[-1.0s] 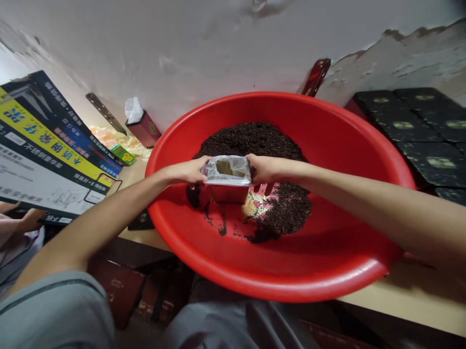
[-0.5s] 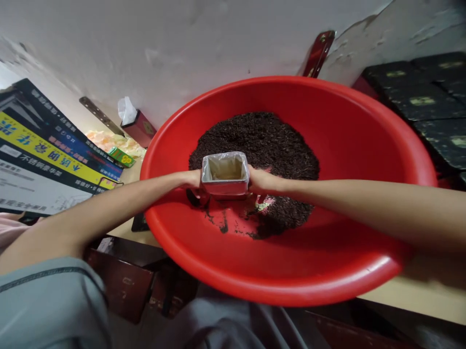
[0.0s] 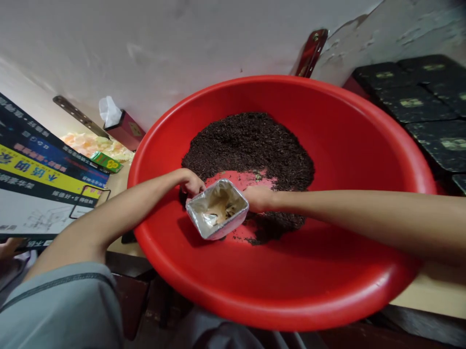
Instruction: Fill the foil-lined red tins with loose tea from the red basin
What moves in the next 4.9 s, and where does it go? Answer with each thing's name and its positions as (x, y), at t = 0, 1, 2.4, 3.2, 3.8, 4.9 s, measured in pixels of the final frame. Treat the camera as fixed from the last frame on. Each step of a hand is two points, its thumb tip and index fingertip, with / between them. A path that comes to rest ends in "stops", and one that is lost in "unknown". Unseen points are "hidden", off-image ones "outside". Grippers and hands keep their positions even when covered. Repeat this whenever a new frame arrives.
foil-lined red tin: (217, 208) (224, 216) (217, 182) (216, 185) (215, 178) (201, 174)
loose dark tea leaves: (251, 153) (244, 147) (246, 149) (261, 160) stops
left hand: (198, 205)/(204, 200) (212, 174)/(218, 172) (205, 160)/(208, 160) (203, 163)/(209, 162) (197, 160)/(207, 162) (254, 247)/(262, 214)
right hand: (240, 203)/(233, 196) (226, 166)/(229, 161) (202, 121)/(211, 139) (186, 170)/(205, 168) (185, 120)/(191, 141) (261, 113)/(265, 120)

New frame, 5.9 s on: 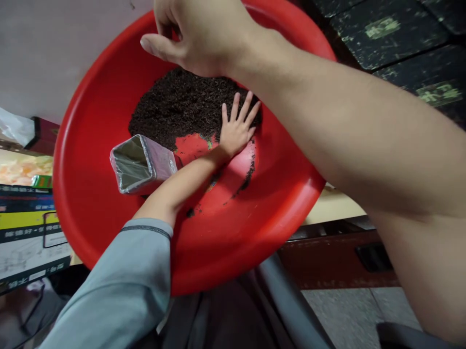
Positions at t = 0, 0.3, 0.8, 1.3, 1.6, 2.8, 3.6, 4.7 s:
loose dark tea leaves: (193, 107) (186, 106) (182, 103) (181, 110) (181, 109) (184, 103) (174, 109) hidden
left hand: (256, 126)/(259, 106) (241, 111)/(249, 92) (220, 103)/(221, 96) (237, 130)/(244, 119) (252, 158)/(261, 140) (175, 129)/(172, 117) (241, 117)/(242, 117) unknown
right hand: (129, 28)/(172, 65) (157, 42)/(178, 53) (186, 41)/(205, 58) (187, 30)/(202, 49) (188, 26)/(200, 42) (182, 24)/(195, 47) (187, 21)/(201, 46) (210, 53)/(216, 62)

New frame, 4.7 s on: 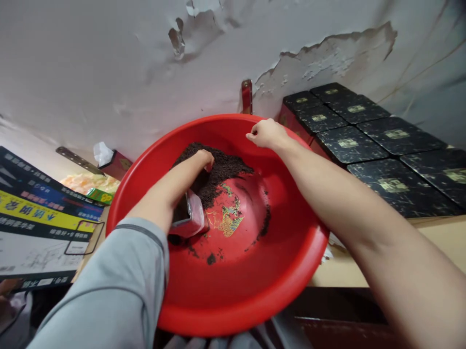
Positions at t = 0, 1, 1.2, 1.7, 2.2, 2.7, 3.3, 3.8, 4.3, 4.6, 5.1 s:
large red plastic basin: (220, 225) (221, 210) (209, 207) (203, 211) (175, 219) stops
loose dark tea leaves: hidden (203, 167) (203, 167) (203, 167) (203, 167) (207, 164) (216, 154) (201, 155) (207, 159) stops
right hand: (247, 136)/(249, 140) (259, 137)/(262, 122) (263, 140)/(263, 122) (263, 137)/(268, 123) (236, 169)/(246, 159) (227, 161)/(232, 162) (208, 140)/(207, 151) (162, 148)/(171, 163) (154, 155)/(169, 168) (150, 165)/(166, 175) (185, 160)/(185, 135)

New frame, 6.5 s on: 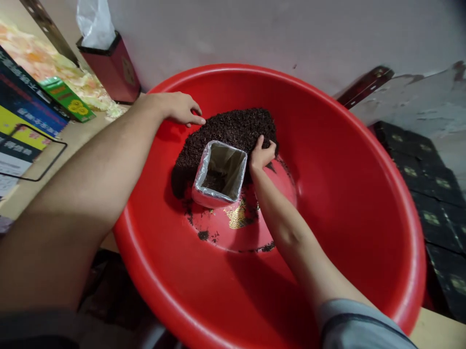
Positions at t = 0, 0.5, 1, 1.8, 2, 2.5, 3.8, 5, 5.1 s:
loose dark tea leaves: (233, 132) (265, 136) (264, 110) (225, 129) (225, 129) (225, 129) (225, 129) (237, 132) (238, 134)
left hand: (204, 124)/(202, 116) (198, 118)/(203, 117) (198, 115)/(203, 116) (198, 118)/(204, 118) (198, 119)/(204, 120) (198, 119)/(204, 119) (200, 121)/(202, 118) (196, 123)/(200, 121) (196, 123)/(200, 121)
right hand: (263, 137)/(268, 140) (278, 123)/(268, 128) (287, 74)/(250, 98) (221, 114)/(223, 150) (201, 179)/(208, 174) (275, 142)/(281, 135) (245, 160)/(244, 141) (211, 141)/(225, 116) (210, 146)/(223, 122)

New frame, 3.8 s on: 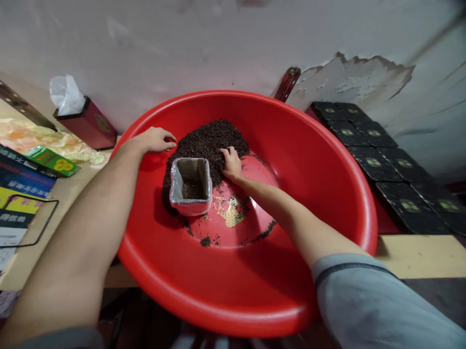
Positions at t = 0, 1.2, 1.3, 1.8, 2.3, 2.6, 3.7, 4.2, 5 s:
loose dark tea leaves: (213, 143) (197, 148) (198, 149) (197, 175) (196, 147) (196, 147) (196, 147) (215, 144) (194, 140)
right hand: (224, 165)/(218, 150) (176, 159)/(186, 138) (177, 163)/(185, 143) (182, 182)/(182, 181) (193, 176)/(189, 181) (192, 162)/(187, 164) (220, 168)/(215, 155) (207, 148)/(210, 139) (174, 158)/(176, 141)

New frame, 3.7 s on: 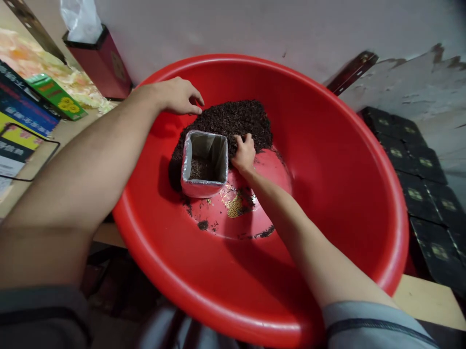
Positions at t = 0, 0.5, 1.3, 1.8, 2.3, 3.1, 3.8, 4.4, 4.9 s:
foil-lined red tin: (205, 165) (205, 165) (205, 165) (205, 165) (205, 165) (214, 167) (221, 169) (207, 167) (209, 167)
loose dark tea leaves: (229, 121) (240, 124) (220, 112) (222, 130) (229, 125) (229, 125) (229, 125) (235, 125) (233, 89)
left hand: (201, 115)/(204, 106) (189, 114)/(196, 108) (188, 115)/(197, 112) (191, 117)/(199, 108) (214, 113)/(216, 108) unknown
right hand: (235, 153)/(233, 138) (229, 127)/(234, 117) (201, 122)/(202, 104) (203, 156)/(208, 131) (230, 129)/(229, 123) (232, 149)/(233, 127) (235, 132)/(232, 121) (236, 132)/(239, 113) (216, 91)/(230, 64)

